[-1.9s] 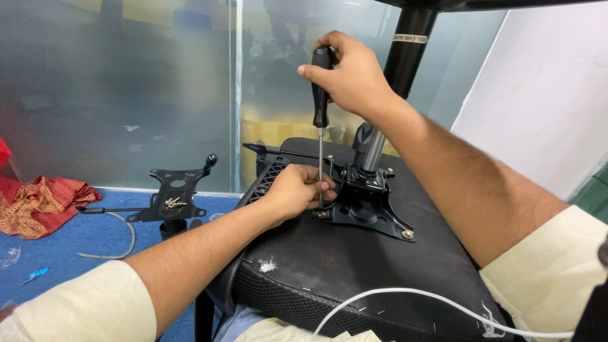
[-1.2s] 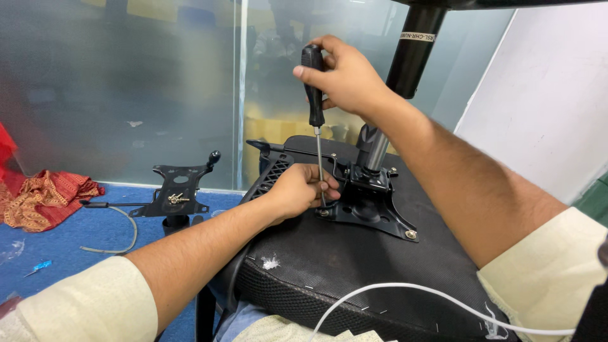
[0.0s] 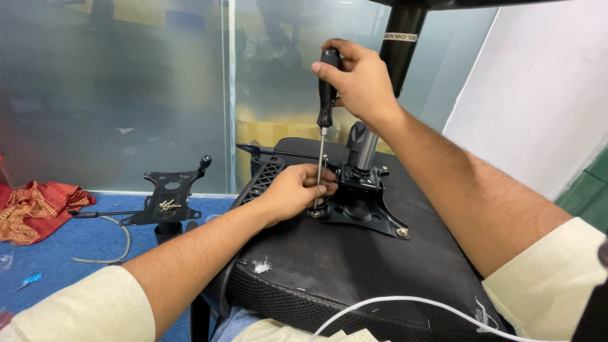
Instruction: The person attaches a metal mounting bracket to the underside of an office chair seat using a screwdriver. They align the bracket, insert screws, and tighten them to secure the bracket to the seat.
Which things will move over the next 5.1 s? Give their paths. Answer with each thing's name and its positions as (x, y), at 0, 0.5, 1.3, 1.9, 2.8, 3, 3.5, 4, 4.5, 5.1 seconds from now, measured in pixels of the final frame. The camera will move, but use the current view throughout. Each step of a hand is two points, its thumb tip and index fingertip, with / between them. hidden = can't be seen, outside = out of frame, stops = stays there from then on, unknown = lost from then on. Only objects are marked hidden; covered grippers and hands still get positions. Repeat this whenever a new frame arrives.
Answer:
black-handled screwdriver: (325, 118) (318, 118) (312, 118) (310, 119) (313, 119) (323, 120) (323, 119) (323, 120) (320, 120) (315, 120)
left hand: (321, 186)/(333, 181) (322, 180)/(331, 178) (325, 180)/(328, 182) (324, 181)/(329, 184) (322, 184)/(333, 184) (325, 182)/(333, 178) (326, 173)/(333, 177) stops
right hand: (316, 68)/(319, 49) (310, 68)/(301, 47) (302, 67)/(296, 42) (302, 58)/(292, 41) (304, 69)/(296, 49) (312, 72)/(320, 51) (318, 65)/(314, 50) (324, 69)/(314, 46) (317, 74)/(321, 52) (310, 73)/(304, 54)

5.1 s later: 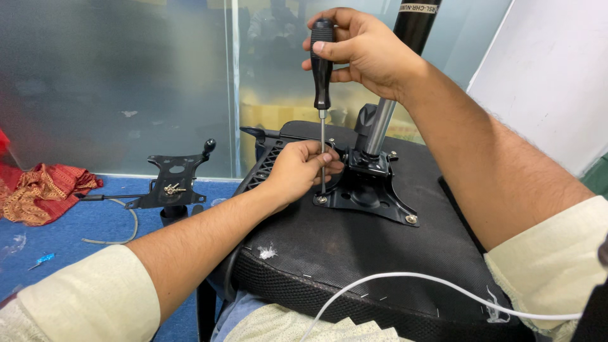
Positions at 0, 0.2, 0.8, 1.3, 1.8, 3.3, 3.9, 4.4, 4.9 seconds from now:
black-handled screwdriver: (322, 99) (324, 100) (327, 97) (321, 96) (326, 98) (332, 99) (335, 101) (336, 100) (330, 96)
right hand: (318, 45)/(311, 25) (318, 46)/(310, 27) (316, 49)/(322, 24) (310, 46)/(313, 20) (322, 43)/(308, 22) (333, 38)/(323, 26) (341, 27)/(327, 17) (335, 36)/(337, 26) (330, 37)/(318, 18)

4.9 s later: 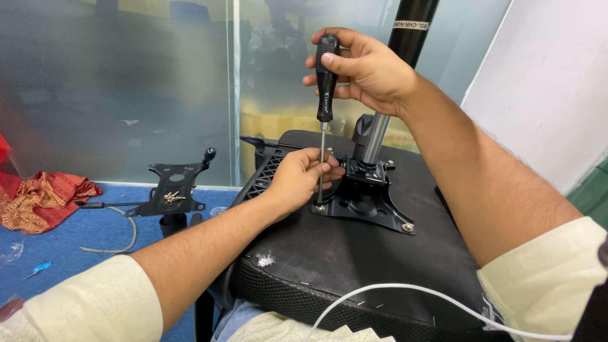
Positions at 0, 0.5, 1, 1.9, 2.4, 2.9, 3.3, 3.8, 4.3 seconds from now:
black-handled screwdriver: (325, 111) (327, 115) (331, 113) (463, 131) (467, 133) (472, 134) (474, 136) (477, 136) (464, 135)
left hand: (325, 164)/(335, 166) (325, 166)/(331, 168) (324, 166)/(332, 167) (403, 222)/(404, 215) (405, 223)/(403, 218) (403, 222)/(405, 218) (402, 222)/(404, 217) (401, 221)/(404, 217) (413, 211)/(410, 207)
right hand: (324, 57)/(312, 39) (330, 62)/(328, 43) (325, 68)/(341, 49) (498, 77)/(487, 79) (500, 81)/(491, 82) (505, 83)/(498, 83) (514, 86)/(505, 83) (521, 85)/(513, 75) (507, 87)/(495, 74)

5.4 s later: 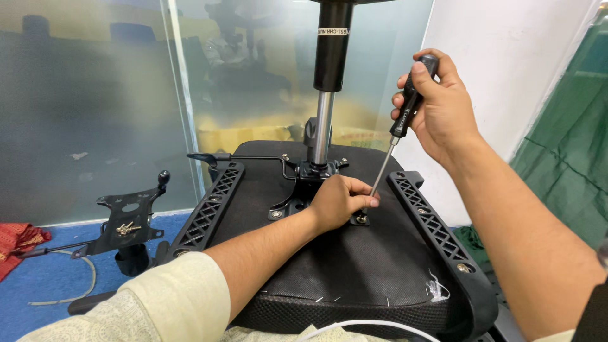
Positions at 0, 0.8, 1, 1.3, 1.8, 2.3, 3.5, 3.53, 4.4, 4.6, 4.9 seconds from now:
black-handled screwdriver: (400, 125) (383, 125) (384, 123) (383, 126) (378, 123) (374, 123) (382, 127) stops
right hand: (415, 64)/(415, 56) (380, 49)/(386, 69) (399, 38)/(385, 70) (388, 44)/(383, 74) (383, 43)/(372, 74) (379, 37)/(366, 76) (391, 47)/(387, 77) stops

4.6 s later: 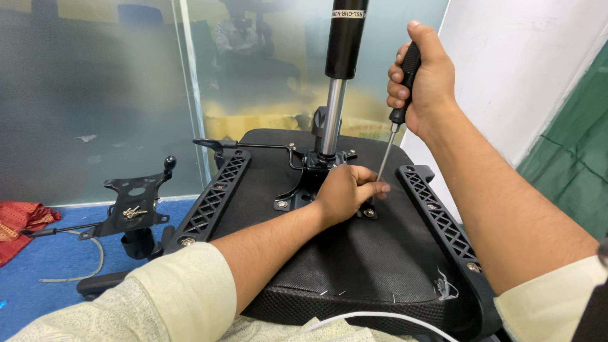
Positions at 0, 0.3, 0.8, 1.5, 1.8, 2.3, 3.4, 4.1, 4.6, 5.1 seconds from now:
right hand: (412, 24)/(405, 60) (413, 25)/(403, 59) (416, 24)/(406, 63) (408, 28)/(402, 62) (406, 21)/(388, 58) (411, 21)/(394, 60) (427, 23)/(406, 63) (410, 24)/(395, 61) (415, 24)/(400, 61) (405, 23)/(391, 61)

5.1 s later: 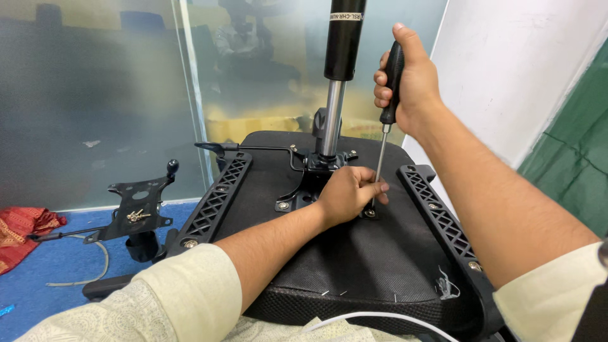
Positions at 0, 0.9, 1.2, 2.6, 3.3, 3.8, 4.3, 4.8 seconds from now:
black-handled screwdriver: (388, 117) (394, 116) (391, 118) (416, 122) (411, 121) (398, 119) (396, 115) (381, 118)
right hand: (404, 23)/(391, 61) (405, 30)/(400, 61) (401, 27)/(397, 63) (439, 49)/(437, 65) (430, 40)/(426, 62) (414, 25)/(404, 64) (421, 29)/(400, 62) (385, 31)/(381, 71)

